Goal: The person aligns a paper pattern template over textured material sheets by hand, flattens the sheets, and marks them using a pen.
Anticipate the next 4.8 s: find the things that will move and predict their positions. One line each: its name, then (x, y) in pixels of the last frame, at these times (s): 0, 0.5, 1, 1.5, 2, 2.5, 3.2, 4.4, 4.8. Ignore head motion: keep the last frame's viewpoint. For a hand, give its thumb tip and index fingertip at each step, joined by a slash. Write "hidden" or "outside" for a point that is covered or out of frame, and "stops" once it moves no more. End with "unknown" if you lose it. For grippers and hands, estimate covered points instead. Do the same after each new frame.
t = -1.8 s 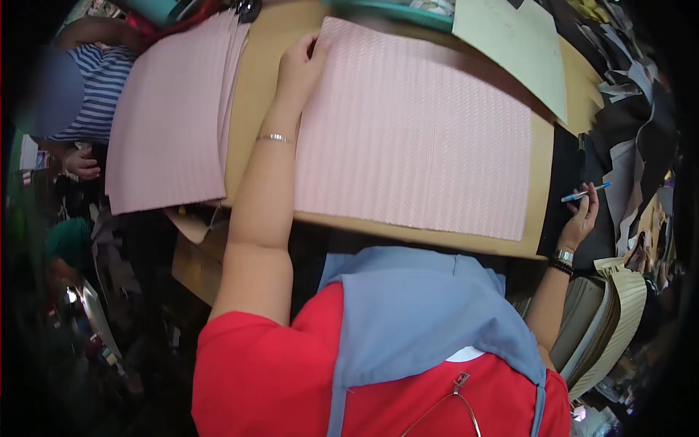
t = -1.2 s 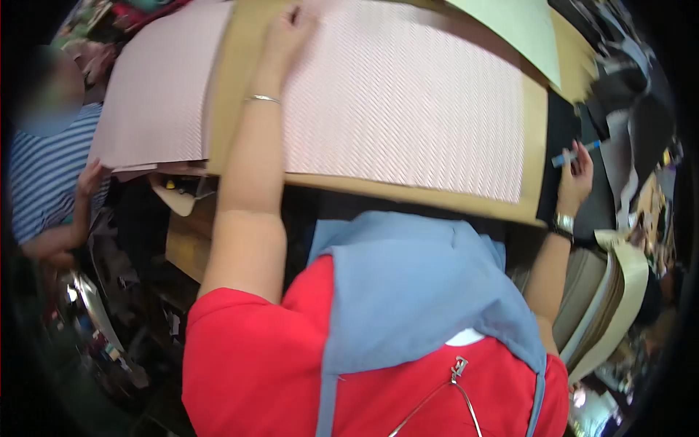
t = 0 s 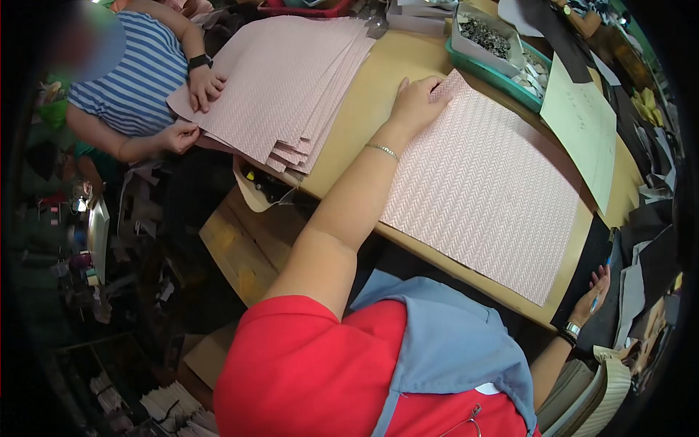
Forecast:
left hand: (451, 100)/(444, 85) (452, 100)/(445, 84) (451, 100)/(445, 84) (452, 100)/(446, 85) (451, 96)/(447, 83) (452, 99)/(444, 85) (449, 98)/(444, 86) (435, 87)/(435, 81) (433, 79)/(434, 76)

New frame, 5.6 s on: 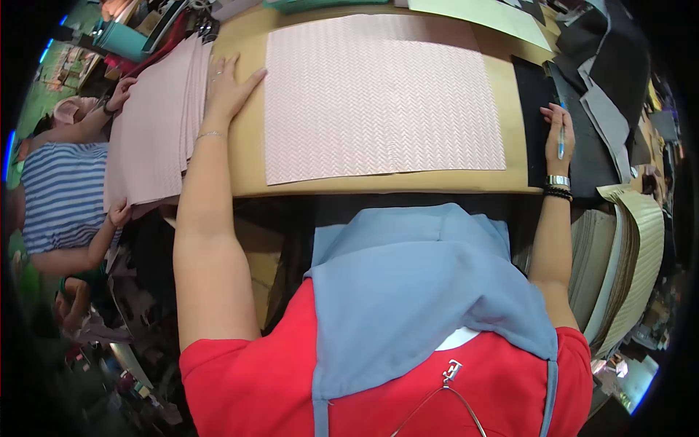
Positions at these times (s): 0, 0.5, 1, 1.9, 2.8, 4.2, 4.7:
blue pen: (562, 131) (562, 130) (564, 133) (556, 129) (511, 162) stops
right hand: (557, 108)/(549, 104) (558, 108)/(548, 106) (565, 113)/(551, 106) (549, 108)/(546, 103) (490, 150)/(495, 137) (485, 152)/(497, 132) (485, 152)/(497, 131)

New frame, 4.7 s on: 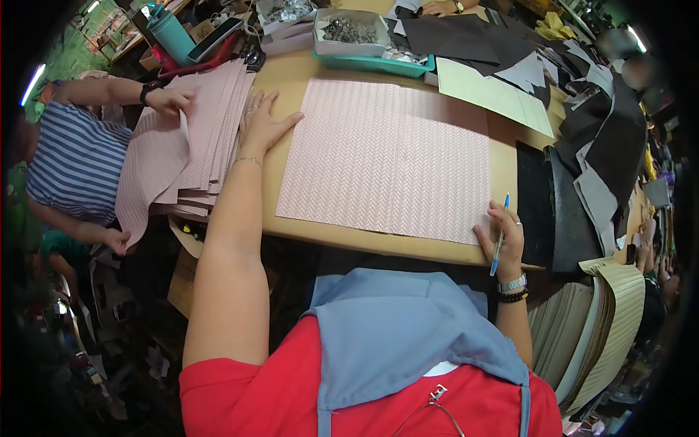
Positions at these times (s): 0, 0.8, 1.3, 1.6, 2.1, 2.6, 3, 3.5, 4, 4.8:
pink textured sheet: (389, 157) (395, 161) (490, 177) (609, 194) (597, 194) stops
pink textured sheet: hidden hidden hidden hidden hidden hidden hidden hidden (195, 125) (172, 139)
blue pen: (500, 235) (495, 193) (589, 197) (673, 209) (505, 251) stops
left hand: (299, 117)/(273, 92) (301, 126)/(275, 93) (297, 114)/(277, 93) (297, 115)/(277, 92) (292, 115)/(280, 98) (289, 117)/(279, 104) (288, 119)/(281, 109) (289, 116)/(285, 106) (253, 110)/(225, 86) (182, 128)/(177, 132)
right hand: (479, 229)/(493, 212) (471, 189)/(493, 170) (578, 175)/(585, 162) unknown

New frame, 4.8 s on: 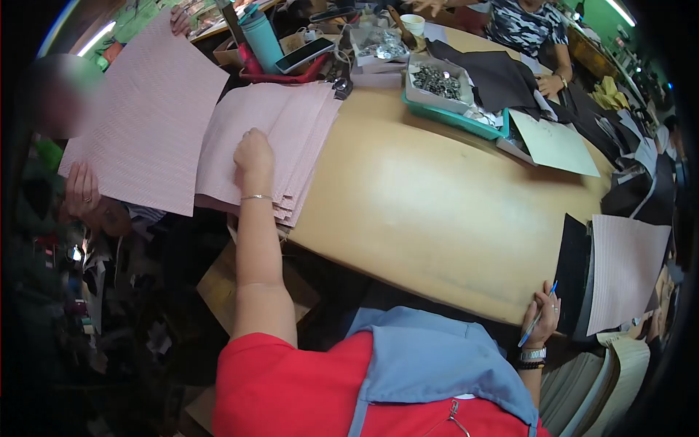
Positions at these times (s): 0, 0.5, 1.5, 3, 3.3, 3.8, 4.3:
pink textured sheet: (249, 142) (246, 146) (429, 200) (465, 222) (463, 217) (463, 217) (457, 217)
left hand: (261, 134)/(254, 136) (274, 148)/(259, 141) (402, 211)/(395, 162) (486, 222)/(481, 169) (488, 221)/(483, 168) (438, 178)/(404, 136) (407, 171)/(392, 151)

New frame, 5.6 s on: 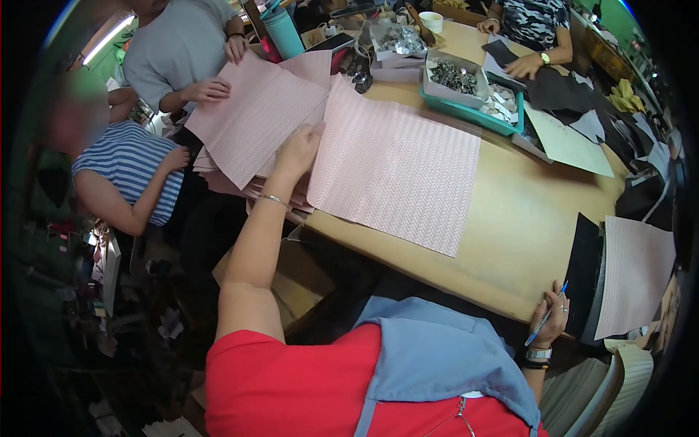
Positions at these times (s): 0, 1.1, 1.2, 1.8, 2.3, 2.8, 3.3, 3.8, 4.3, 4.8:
pink textured sheet: (393, 169) (389, 165) (390, 166) (391, 167) (390, 168) (391, 167) (391, 168) (439, 192) (494, 210) (525, 234)
blue pen: (546, 314) (548, 314) (547, 315) (547, 313) (547, 313) (547, 313) (547, 314) (547, 314) (546, 314) (573, 289)
left hand: (322, 125)/(314, 132) (311, 143)/(307, 129) (313, 143)/(309, 131) (315, 145)/(310, 131) (308, 141)/(309, 128) (313, 118)/(311, 132) (332, 150)/(319, 112) (429, 231)/(426, 177) (481, 233)/(477, 185) (490, 213)/(494, 161)
right hand: (544, 301)/(548, 294) (544, 301)/(548, 294) (545, 302)/(548, 294) (544, 302)/(548, 294) (545, 301)/(548, 294) (545, 301)/(548, 294) (545, 302)/(548, 293) (546, 302)/(549, 294) (547, 302)/(549, 295) (568, 272)/(568, 265)

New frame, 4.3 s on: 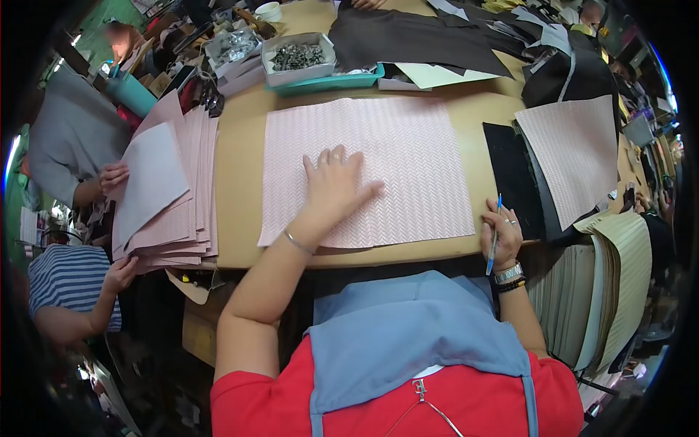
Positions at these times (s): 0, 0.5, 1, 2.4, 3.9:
pink textured sheet: (365, 172) (410, 179) stops
blue pen: (494, 235) (510, 199) (447, 81) (477, 152) (470, 121)
pale green paper pattern template: (442, 75) (442, 75) (446, 67) (464, 90) (463, 87)
left hand: (380, 193)/(355, 149) (383, 169)/(367, 117) (406, 156)/(389, 128) (178, 175)/(172, 174) (402, 214)/(397, 176)
right hand: (488, 224)/(487, 216) (496, 186)/(492, 179) (444, 79)/(440, 71) (464, 159)/(472, 139) (466, 118)/(463, 103)

